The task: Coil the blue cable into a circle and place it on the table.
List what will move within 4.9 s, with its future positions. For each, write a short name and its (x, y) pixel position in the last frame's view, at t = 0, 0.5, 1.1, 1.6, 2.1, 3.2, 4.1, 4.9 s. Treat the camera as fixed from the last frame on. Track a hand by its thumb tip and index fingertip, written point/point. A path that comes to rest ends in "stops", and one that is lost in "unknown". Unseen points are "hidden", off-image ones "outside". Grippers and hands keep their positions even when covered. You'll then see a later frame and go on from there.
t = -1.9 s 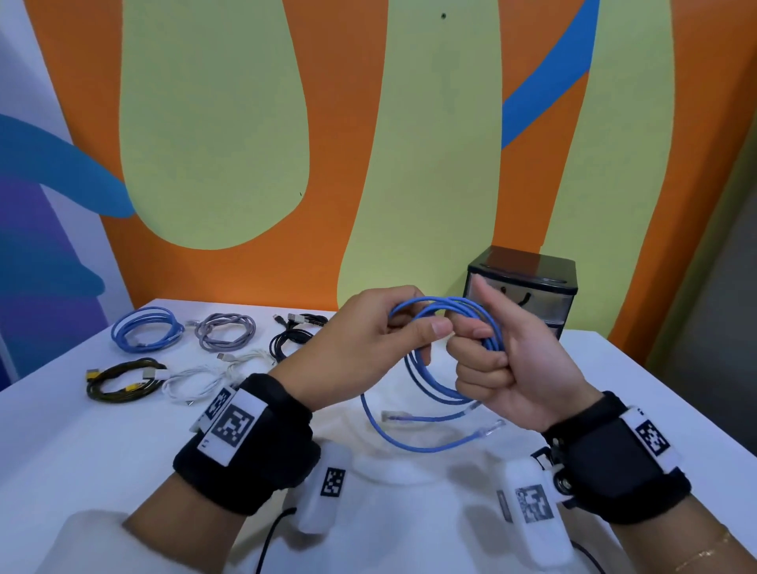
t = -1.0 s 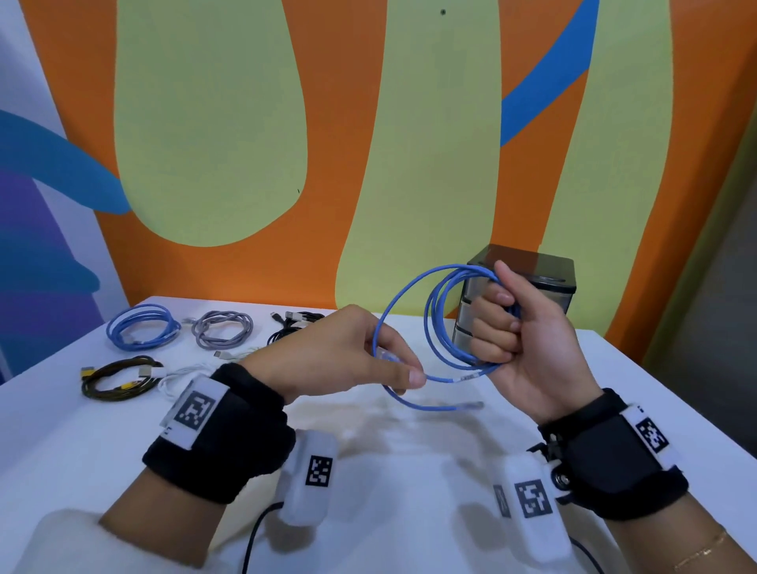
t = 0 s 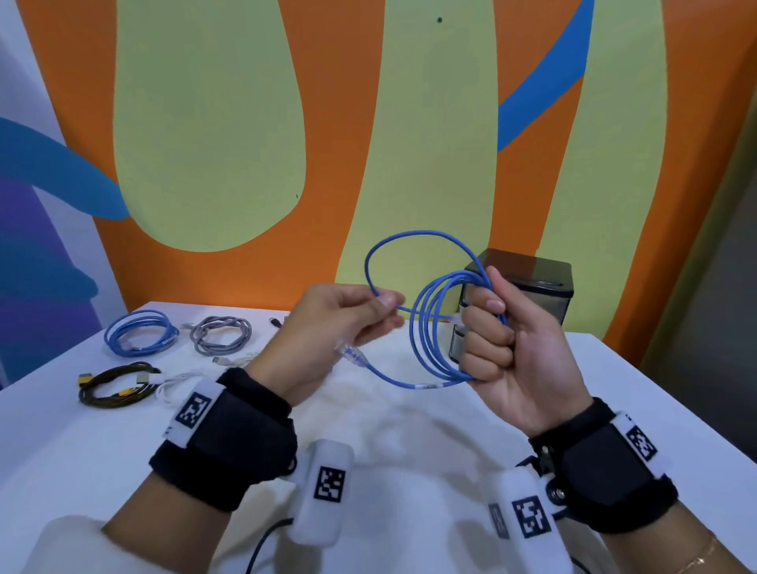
blue network cable: (450, 320) (445, 325) (442, 339) (464, 334) (530, 303) (450, 324) (447, 339) (427, 378)
left hand: (389, 302)/(401, 306) (397, 323)/(421, 316) (446, 349)/(443, 347) (429, 281)/(435, 280) (417, 324)/(426, 319) (432, 351)/(448, 358) (430, 309)/(430, 309) (439, 323)/(437, 310)
right hand: (490, 275)/(499, 312) (484, 275)/(477, 315) (470, 284)/(469, 326) (494, 290)/(497, 318) (576, 275)/(575, 297) (504, 256)/(501, 307) (480, 275)/(475, 333) (437, 305)/(436, 348)

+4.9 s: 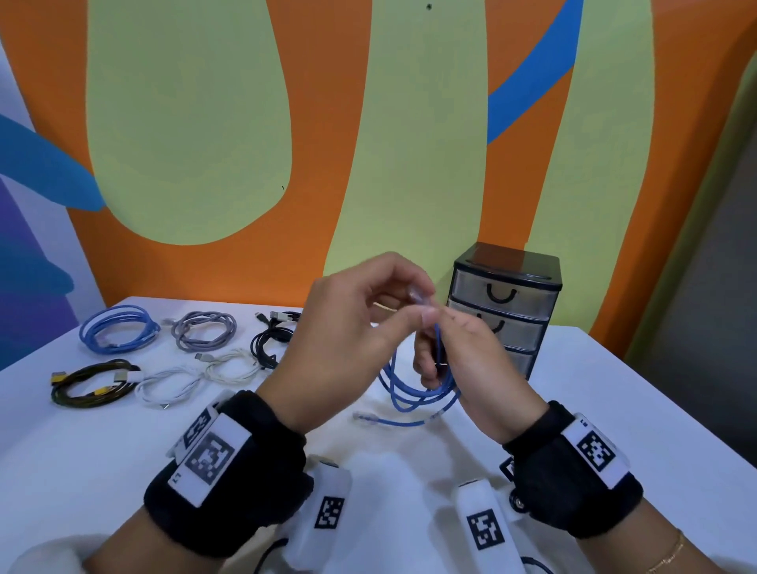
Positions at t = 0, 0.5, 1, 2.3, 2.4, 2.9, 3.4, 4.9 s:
blue network cable: (416, 373) (402, 376) (402, 365) (411, 345) (409, 345) (408, 344) (401, 353) (415, 338)
left hand: (428, 317)/(426, 303) (409, 292)/(404, 268) (404, 286)/(406, 311) (400, 315)/(418, 327) (395, 294)/(422, 323) (389, 304)/(408, 314) (382, 306)/(394, 301) (400, 335)/(405, 329)
right hand: (427, 299)/(425, 342) (427, 288)/(427, 354) (423, 291)/(446, 349) (433, 308)/(406, 302) (425, 329)/(407, 308) (402, 317)/(409, 306) (421, 300)/(404, 332) (450, 289)/(437, 317)

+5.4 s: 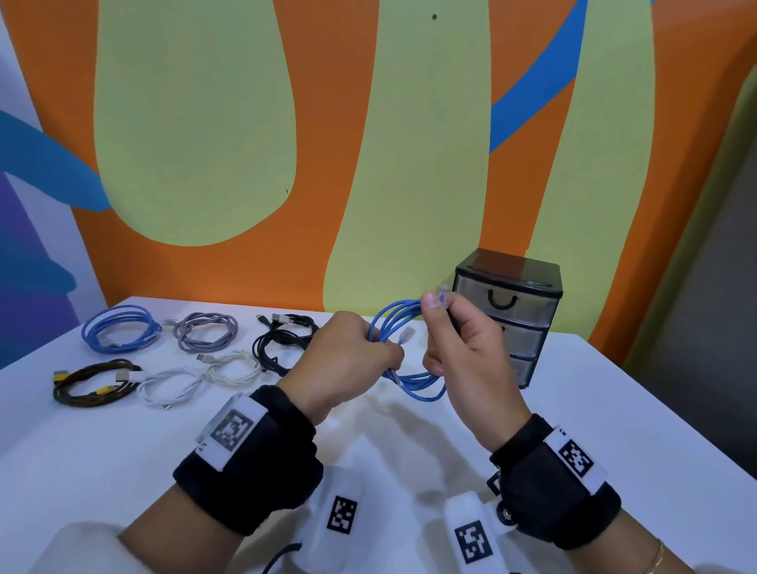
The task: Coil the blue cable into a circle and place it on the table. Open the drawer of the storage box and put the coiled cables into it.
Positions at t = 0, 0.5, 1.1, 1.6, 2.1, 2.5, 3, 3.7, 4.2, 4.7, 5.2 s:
blue network cable: (410, 348) (434, 339) (427, 334) (453, 348) (434, 361) (424, 363) (398, 334) (392, 335) (315, 391) (297, 434) (290, 435)
left hand: (402, 351)/(387, 369) (407, 308)/(421, 317) (376, 302)/(381, 312) (423, 332)/(428, 322) (418, 363)/(410, 334) (425, 362)/(402, 365) (394, 311)/(379, 325) (374, 322)/(366, 311) (306, 363)/(297, 345) (291, 384)/(271, 386) (442, 357)/(449, 321)
right hand: (431, 297)/(423, 330) (447, 292)/(438, 317) (452, 296)/(437, 295) (454, 303)/(446, 315) (438, 306)/(424, 321) (425, 308)/(412, 330) (421, 332)/(423, 307) (416, 330)/(420, 313) (427, 326)/(423, 324) (497, 288)/(493, 292) (516, 286)/(504, 274)

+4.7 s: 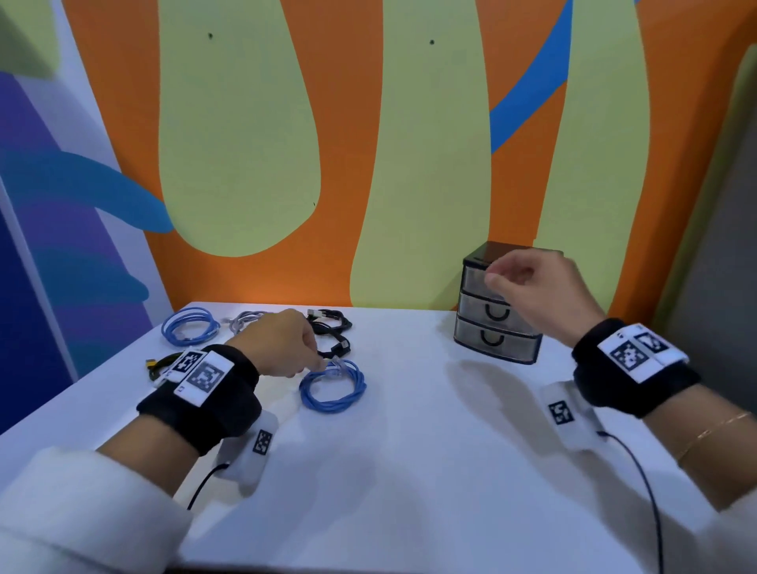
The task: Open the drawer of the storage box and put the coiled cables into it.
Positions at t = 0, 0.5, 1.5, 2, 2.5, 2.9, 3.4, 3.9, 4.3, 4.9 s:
blue network cable: (332, 386) (327, 385) (316, 382) (316, 382) (316, 382) hidden hidden hidden (461, 304) (461, 304)
translucent drawer with black handle: (479, 283) (479, 283) (455, 314) (449, 319) stops
left hand: (326, 362)/(310, 364) (449, 335)/(456, 306) (443, 350)/(444, 317) (435, 375)/(439, 323) unknown
right hand: (491, 274)/(489, 278) (512, 272)/(504, 262) (495, 269)/(483, 264) (496, 270)/(484, 264) unknown

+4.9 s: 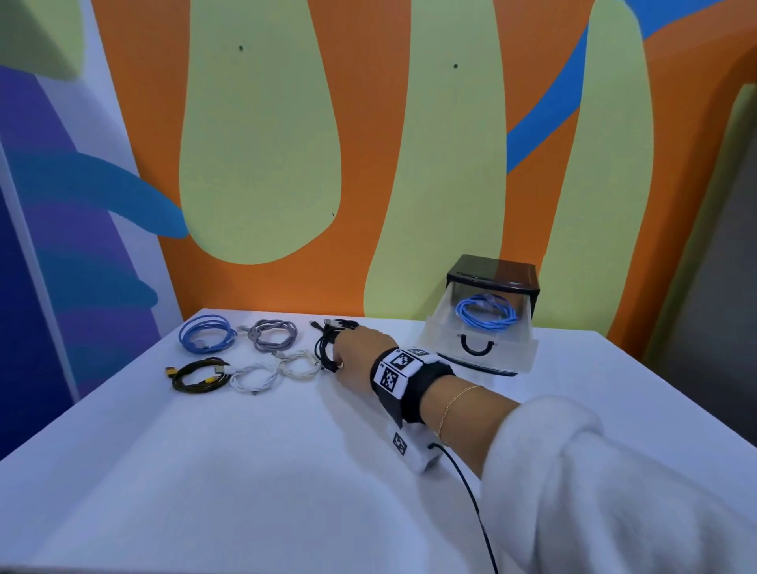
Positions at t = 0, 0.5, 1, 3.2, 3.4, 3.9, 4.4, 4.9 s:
translucent drawer with black handle: (479, 334) (479, 334) (479, 334) (479, 334) (515, 337) (509, 327) (497, 318) (486, 300)

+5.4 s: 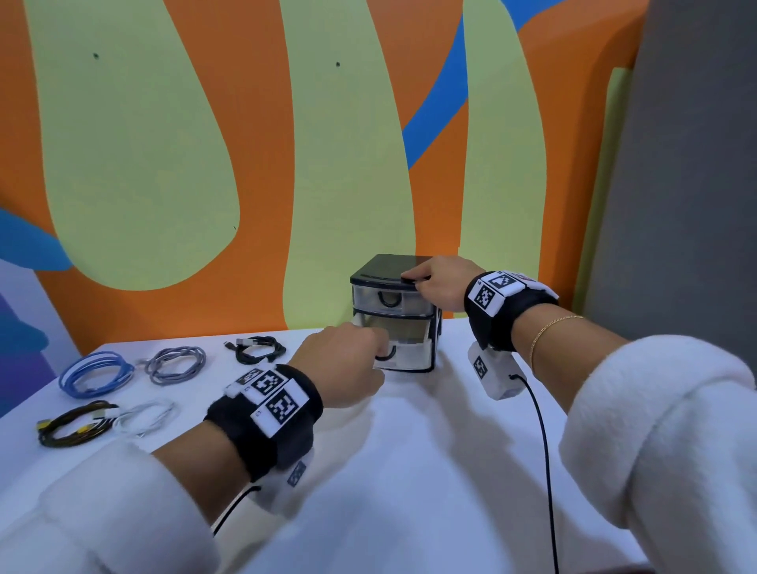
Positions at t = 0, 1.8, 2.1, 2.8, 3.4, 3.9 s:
translucent drawer with black handle: (393, 348) (333, 370) stops
small coiled black cable: (258, 349) hidden hidden hidden hidden (390, 345)

